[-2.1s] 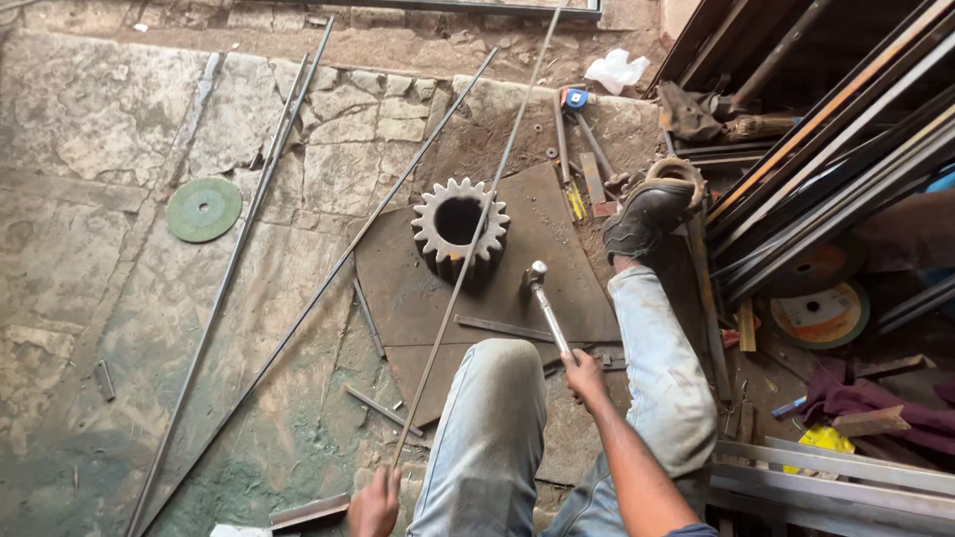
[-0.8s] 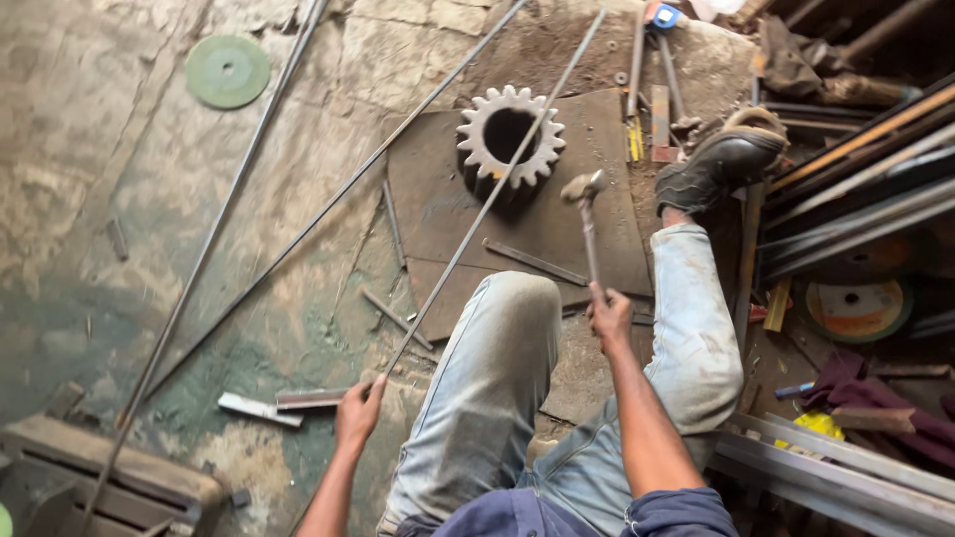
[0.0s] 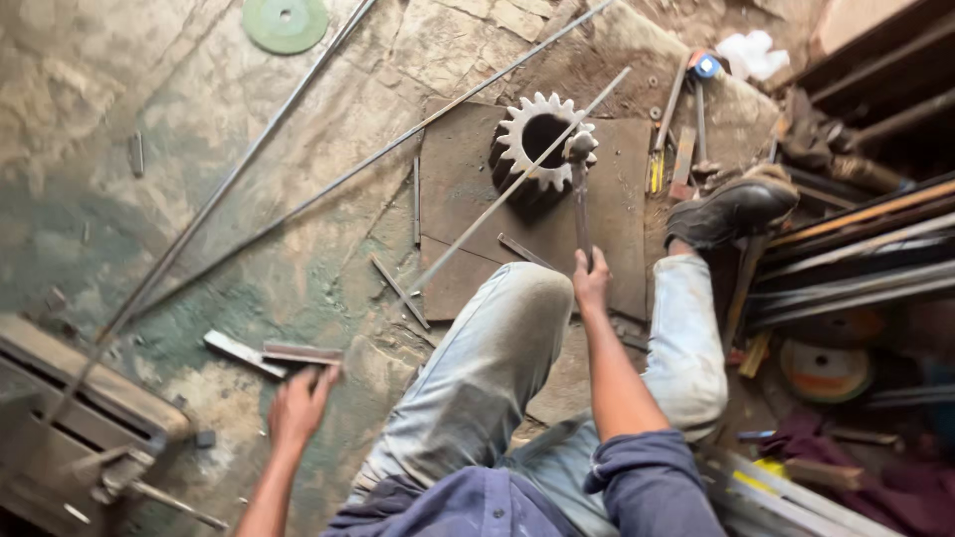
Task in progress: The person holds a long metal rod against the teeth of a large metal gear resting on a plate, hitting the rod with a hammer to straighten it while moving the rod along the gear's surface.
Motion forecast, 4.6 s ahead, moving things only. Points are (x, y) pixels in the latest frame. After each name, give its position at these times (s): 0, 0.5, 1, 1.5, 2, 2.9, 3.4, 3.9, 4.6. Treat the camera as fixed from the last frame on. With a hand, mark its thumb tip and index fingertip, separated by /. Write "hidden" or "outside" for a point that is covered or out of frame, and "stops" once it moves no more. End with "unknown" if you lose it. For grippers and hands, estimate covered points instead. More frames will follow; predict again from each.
hammer with metal handle: (582, 209) (594, 248) (611, 269) (618, 265) (597, 195) (633, 209) (629, 262) (622, 256) (611, 241)
long thin metal rod: (480, 221) (505, 237) (470, 226) (499, 230) (442, 286) (437, 300) (446, 229) (342, 163) (139, 34)
left hand: (339, 371)/(328, 380) (581, 268)/(570, 249) (483, 225)/(485, 217) (360, 380)/(356, 365) (300, 436)/(298, 421) (315, 453)/(314, 440) (386, 377)/(384, 379) (243, 202)/(216, 196) (340, 290)/(321, 275)
right hand: (582, 248)/(590, 243) (592, 282)/(606, 278) (606, 293)/(601, 299) (613, 297)/(610, 297) (602, 234)/(608, 232) (622, 243)/(618, 256) (614, 273)/(615, 289) (605, 272)/(611, 287) (592, 266)/(599, 284)

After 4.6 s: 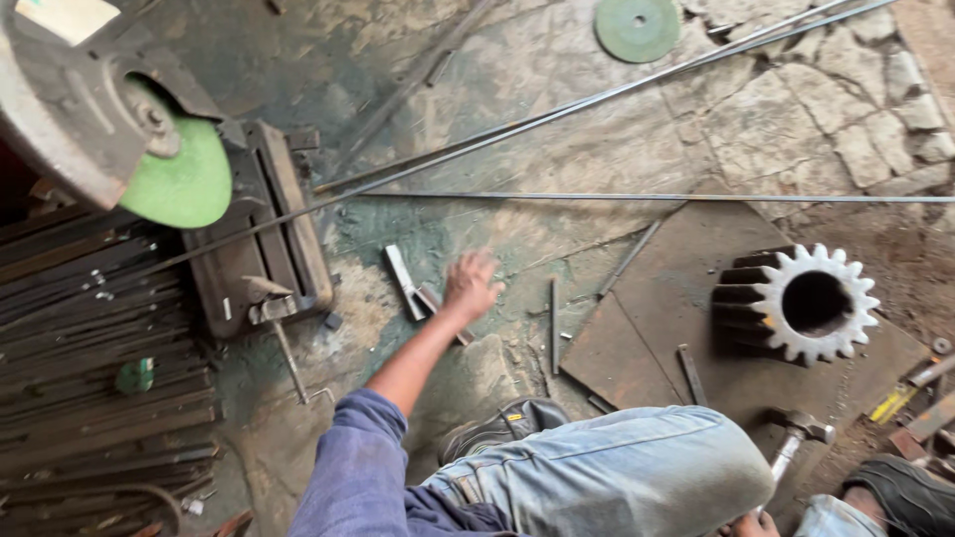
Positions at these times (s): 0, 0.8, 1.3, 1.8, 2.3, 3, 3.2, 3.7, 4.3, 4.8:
hammer with metal handle: (779, 467) (759, 496) (762, 512) (756, 507) (758, 505) (767, 520) (765, 522) (764, 521) (768, 520) (760, 516)
long thin metal rod: (664, 197) (664, 197) (643, 227) (737, 254) (874, 281) (884, 324) (877, 326) outside outside (916, 338)
left hand: (502, 288)/(498, 263) (488, 234)/(480, 193) (496, 250)/(487, 238) (523, 312)/(512, 312) (640, 326)/(627, 314) (612, 360)/(636, 329) (628, 354)/(642, 328) (923, 515)/(906, 515) outside (685, 377)/(662, 382)
right hand: (740, 470)/(728, 487) (738, 509)/(739, 528) (757, 531)/(767, 530) (734, 529)/(760, 532) (729, 531)/(755, 531) outside outside outside outside (728, 534)/(756, 533)

